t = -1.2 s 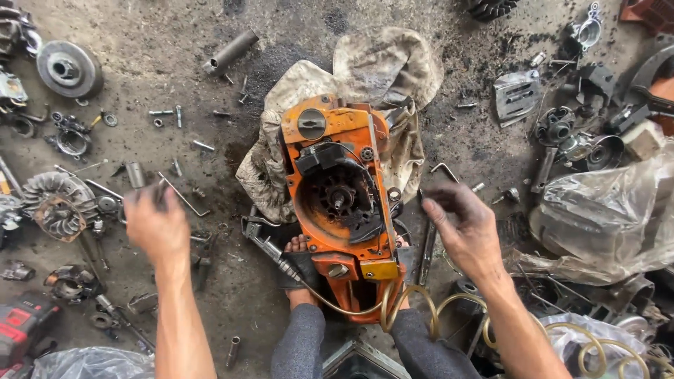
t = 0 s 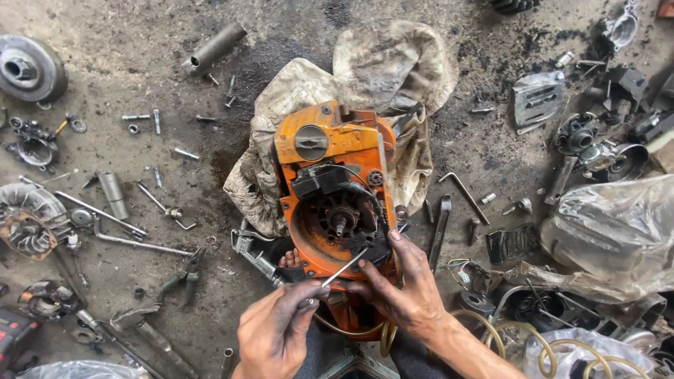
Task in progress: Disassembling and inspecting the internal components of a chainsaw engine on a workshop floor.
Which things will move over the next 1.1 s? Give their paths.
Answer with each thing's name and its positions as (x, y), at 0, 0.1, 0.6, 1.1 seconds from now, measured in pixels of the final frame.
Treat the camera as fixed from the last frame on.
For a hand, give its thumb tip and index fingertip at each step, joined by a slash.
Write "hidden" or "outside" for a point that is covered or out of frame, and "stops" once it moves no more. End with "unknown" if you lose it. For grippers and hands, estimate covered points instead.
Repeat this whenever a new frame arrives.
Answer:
L-shaped metal hex key: (343, 268) (352, 260) (390, 265) hidden
orange chainsaw engine body: (337, 211) (338, 211) (351, 210) (349, 221)
left hand: (312, 311)/(315, 287) (322, 301)/(326, 281) (388, 290)/(390, 276) (419, 325)/(379, 295)
right hand: (353, 286)/(363, 261) (352, 287)/(363, 261) (384, 293)/(389, 265) (367, 303)/(372, 261)

